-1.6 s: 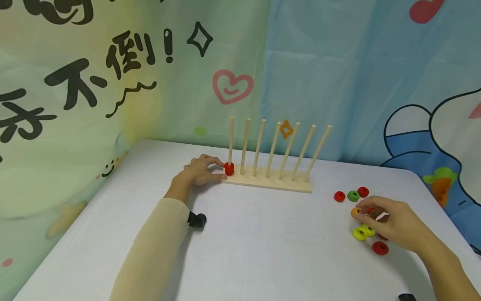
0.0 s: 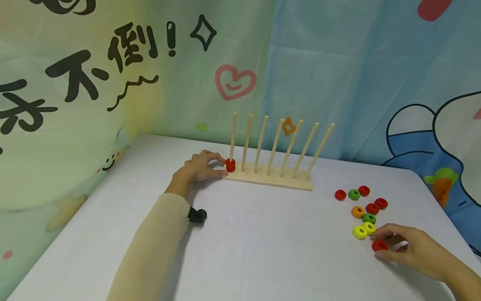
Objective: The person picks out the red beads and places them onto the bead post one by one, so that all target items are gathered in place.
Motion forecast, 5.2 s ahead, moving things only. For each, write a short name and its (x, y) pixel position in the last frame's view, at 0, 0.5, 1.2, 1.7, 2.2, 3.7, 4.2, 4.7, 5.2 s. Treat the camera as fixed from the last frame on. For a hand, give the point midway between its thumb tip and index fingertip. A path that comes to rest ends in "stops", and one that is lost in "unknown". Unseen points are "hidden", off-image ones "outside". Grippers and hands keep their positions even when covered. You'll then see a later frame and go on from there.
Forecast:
red wooden bead: (380, 246) (383, 238) (380, 226) (372, 221) (363, 217) (321, 197) (310, 193) (300, 189) (294, 180)
right hand: (374, 243) (377, 237) (373, 229) (368, 222) (356, 216) (319, 197) (309, 195) (301, 191) (294, 182)

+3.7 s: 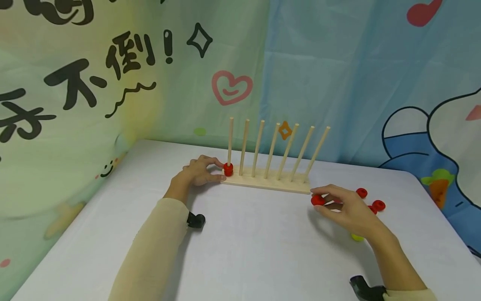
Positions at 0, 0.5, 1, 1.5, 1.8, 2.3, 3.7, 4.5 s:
red wooden bead: (318, 200) (307, 196) (298, 192) (291, 183) (283, 177) (268, 168) (246, 146) (237, 131)
right hand: (317, 200) (306, 197) (298, 193) (291, 185) (284, 179) (269, 170) (248, 149) (241, 133)

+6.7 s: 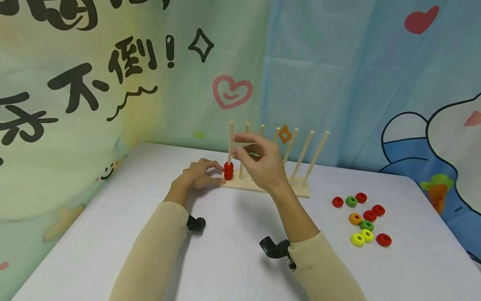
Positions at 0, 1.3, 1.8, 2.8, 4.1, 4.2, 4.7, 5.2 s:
right hand: (240, 144) (292, 188) (304, 193) (340, 198) (365, 216) (366, 217) (377, 225) (382, 230)

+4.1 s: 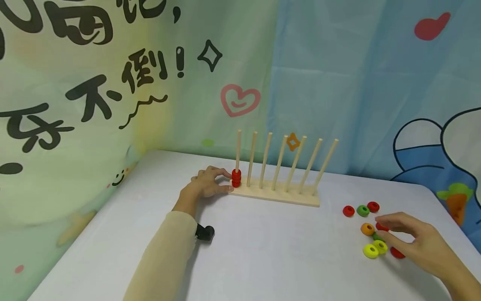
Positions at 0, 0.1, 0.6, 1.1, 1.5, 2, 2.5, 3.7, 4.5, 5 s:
red wooden bead: (398, 253) (398, 253) (398, 253) (398, 253) (398, 253) (398, 252) (400, 244) (365, 216) (327, 197) (314, 181)
right hand: (377, 226) (378, 227) (390, 237) (396, 242) (395, 245) (392, 249) (392, 240) (358, 216) (325, 197) (313, 182)

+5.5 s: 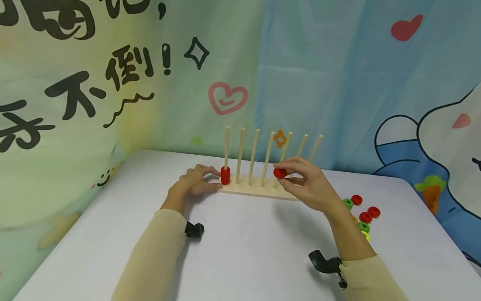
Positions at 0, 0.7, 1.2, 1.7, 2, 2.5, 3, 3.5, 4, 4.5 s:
red wooden bead: (280, 173) (260, 162) (248, 155) (236, 143) (232, 139) (229, 130) (228, 127) (226, 165) stops
right hand: (281, 175) (261, 164) (249, 158) (238, 144) (234, 141) (232, 130) (232, 127) (237, 133) (250, 143) (259, 155)

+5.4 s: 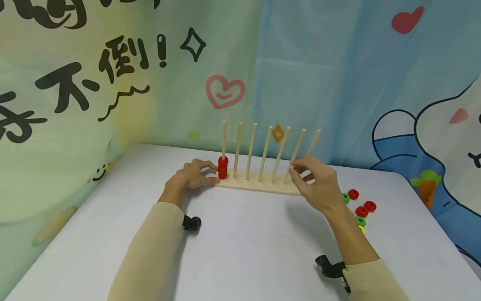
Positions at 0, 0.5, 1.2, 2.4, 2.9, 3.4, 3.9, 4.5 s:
red wooden bead: (362, 212) (362, 212) (362, 212) (362, 212) (361, 212) (364, 215) (371, 221) (382, 220)
right hand: (296, 168) (319, 175) (338, 186) (366, 205) (366, 211) (365, 215) (369, 221) (373, 219)

